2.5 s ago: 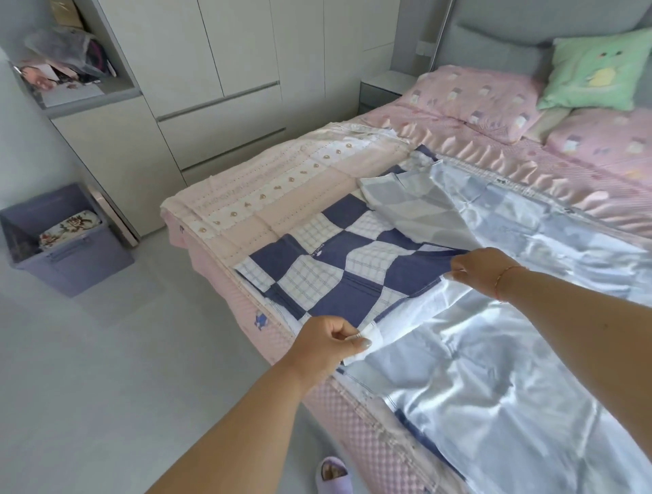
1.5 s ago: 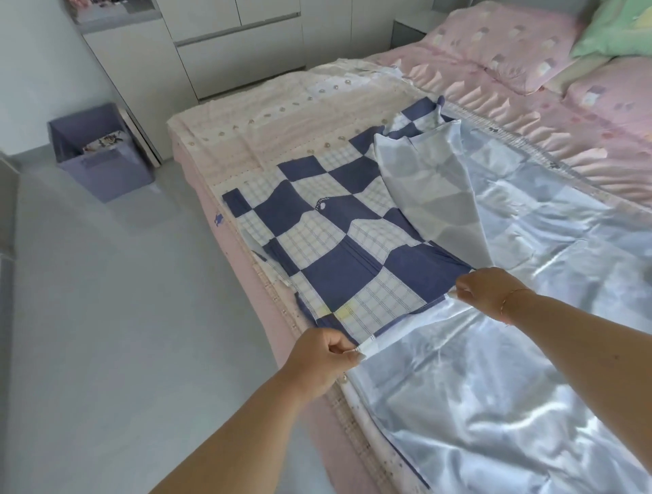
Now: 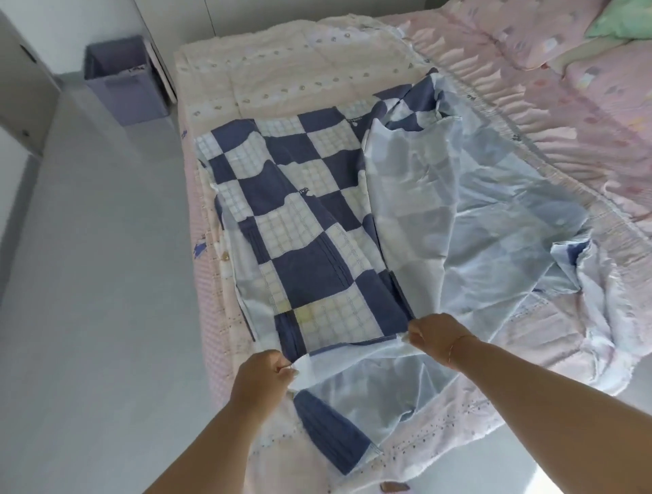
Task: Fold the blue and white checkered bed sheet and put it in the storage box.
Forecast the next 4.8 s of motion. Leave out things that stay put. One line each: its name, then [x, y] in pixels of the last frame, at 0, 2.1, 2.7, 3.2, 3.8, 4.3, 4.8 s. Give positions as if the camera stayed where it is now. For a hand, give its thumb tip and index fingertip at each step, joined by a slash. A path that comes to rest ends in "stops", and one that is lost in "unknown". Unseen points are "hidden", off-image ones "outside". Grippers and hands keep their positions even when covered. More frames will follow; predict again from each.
blue and white checkered bed sheet: [372, 244] [385, 263] [396, 289] [401, 274] [403, 236] [406, 233] [470, 225]
left hand: [294, 366]/[289, 373] [378, 462]/[367, 455] outside [533, 458]/[516, 430] [560, 320]/[558, 313] [570, 288]/[563, 287] [600, 306]/[591, 296]
right hand: [408, 328]/[418, 338] [489, 385]/[482, 376] [532, 426]/[525, 432] [515, 413]/[490, 409] [561, 324]/[519, 321] [569, 273]/[554, 272] outside

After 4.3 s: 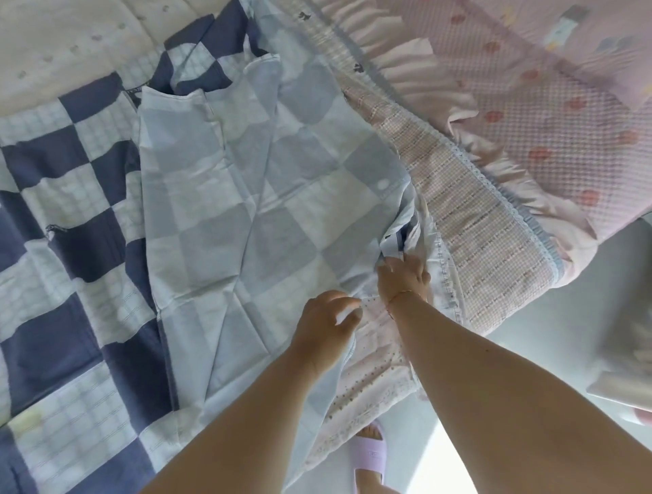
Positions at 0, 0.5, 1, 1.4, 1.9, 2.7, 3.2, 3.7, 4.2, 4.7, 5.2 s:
blue and white checkered bed sheet: [194, 250] [242, 236] [238, 253] [213, 275] [213, 275] [197, 279] [203, 273] [202, 274] [224, 280] [237, 271] [252, 269]
left hand: [357, 307]/[361, 299] [396, 323]/[397, 303] [381, 340]/[382, 319] [338, 347]/[335, 321] [149, 450]/[153, 431] outside outside outside outside outside outside/[148, 488]
right hand: [388, 267]/[380, 262] [527, 255]/[532, 248] [532, 287]/[538, 273] [406, 267]/[391, 273] [216, 343]/[228, 321] [184, 413]/[203, 397] [164, 436]/[205, 418] [146, 466]/[178, 478] outside outside [257, 478]/[287, 474]

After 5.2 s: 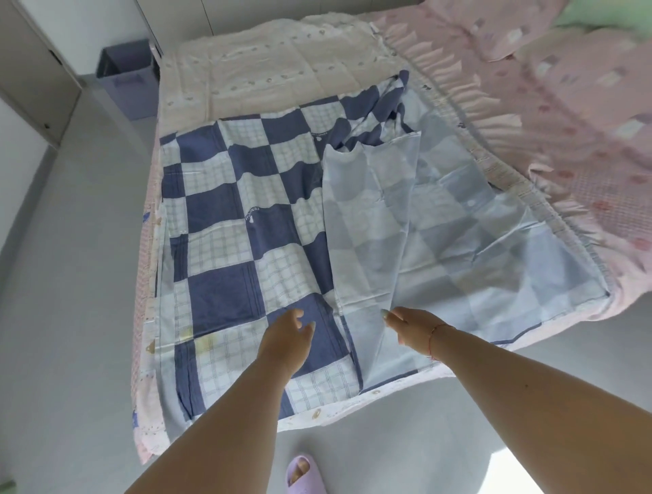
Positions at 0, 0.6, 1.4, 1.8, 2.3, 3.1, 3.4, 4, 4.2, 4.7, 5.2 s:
blue and white checkered bed sheet: [341, 250] [341, 250] [336, 242] [354, 235] [358, 227] [382, 224] [389, 212] [395, 221] [384, 226] [357, 240] [357, 240]
left hand: [309, 318]/[302, 308] [343, 232]/[335, 227] [473, 230]/[469, 223] [488, 211]/[465, 197] [490, 196]/[483, 207] [530, 202]/[525, 207] [571, 227]/[570, 232] [627, 283]/[636, 279] [616, 280]/[610, 272] [465, 272]/[466, 283] [346, 329]/[337, 324]
right hand: [382, 309]/[391, 327] [391, 218]/[383, 240] [500, 173]/[494, 182] [516, 189]/[512, 202] [519, 180]/[504, 188] [585, 258]/[592, 261] [613, 192]/[604, 202] [585, 256]/[603, 266] [612, 271]/[628, 279] [509, 250]/[510, 251] [412, 300]/[410, 299]

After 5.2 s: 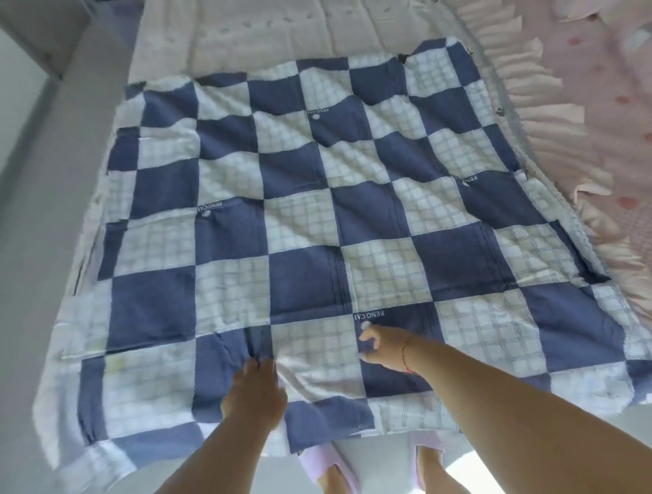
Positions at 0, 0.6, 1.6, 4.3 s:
blue and white checkered bed sheet: [331, 239] [291, 233] [288, 251] [285, 168]
left hand: [274, 379]/[270, 365] [89, 419]/[74, 408] [43, 473]/[50, 439] [61, 98]/[41, 109]
right hand: [360, 359]/[364, 350] [214, 376]/[218, 338] [141, 435]/[156, 419] [150, 102]/[160, 122]

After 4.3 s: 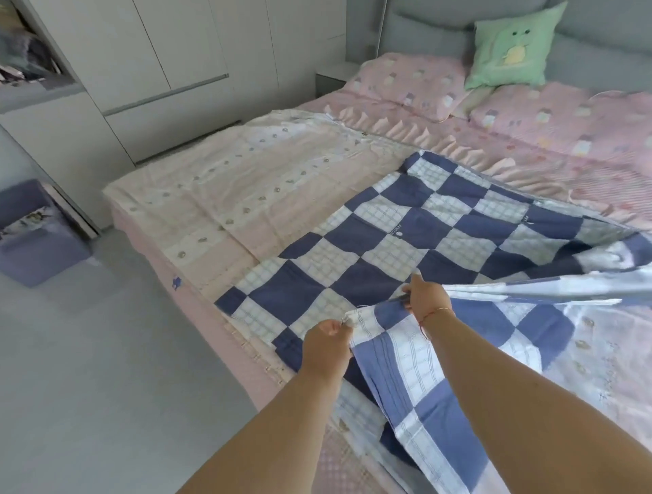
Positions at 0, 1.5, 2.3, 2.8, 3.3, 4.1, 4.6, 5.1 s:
blue and white checkered bed sheet: [428, 280] [369, 278] [383, 261] [390, 252] [395, 224] [382, 250] [385, 251] [375, 237]
left hand: [348, 321]/[345, 342] [252, 278]/[246, 280] [351, 262]/[352, 272] [347, 251]/[356, 259] [331, 235]/[340, 231] [353, 220]/[356, 221] [348, 217]/[353, 216] [331, 202]/[349, 191]
right hand: [409, 278]/[400, 293] [325, 307]/[323, 313] [399, 252]/[391, 269] [393, 237]/[396, 242] [390, 188]/[400, 190] [422, 270]/[435, 269] [450, 291]/[452, 305] [436, 280]/[445, 271]

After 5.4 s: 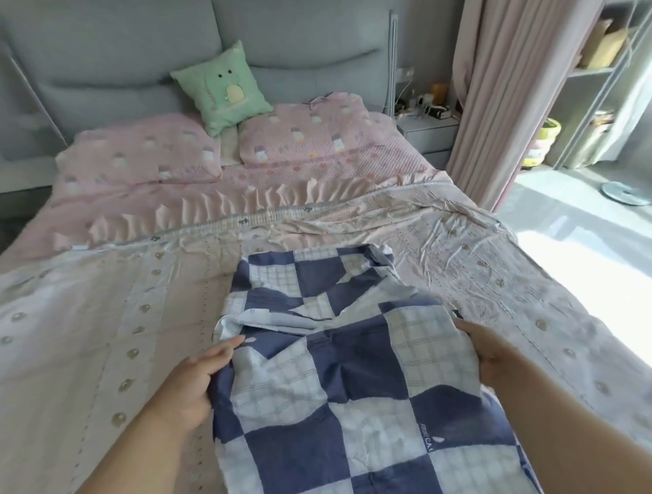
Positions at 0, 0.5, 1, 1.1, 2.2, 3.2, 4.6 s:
blue and white checkered bed sheet: [351, 372] [324, 303] [263, 226] [259, 227] [265, 273] [299, 296] [301, 458]
left hand: [236, 353]/[248, 339] [47, 180]/[54, 178] outside outside outside outside outside
right hand: [445, 315]/[431, 329] [483, 163]/[469, 166] outside outside outside [547, 31]/outside [545, 353]/[554, 342]

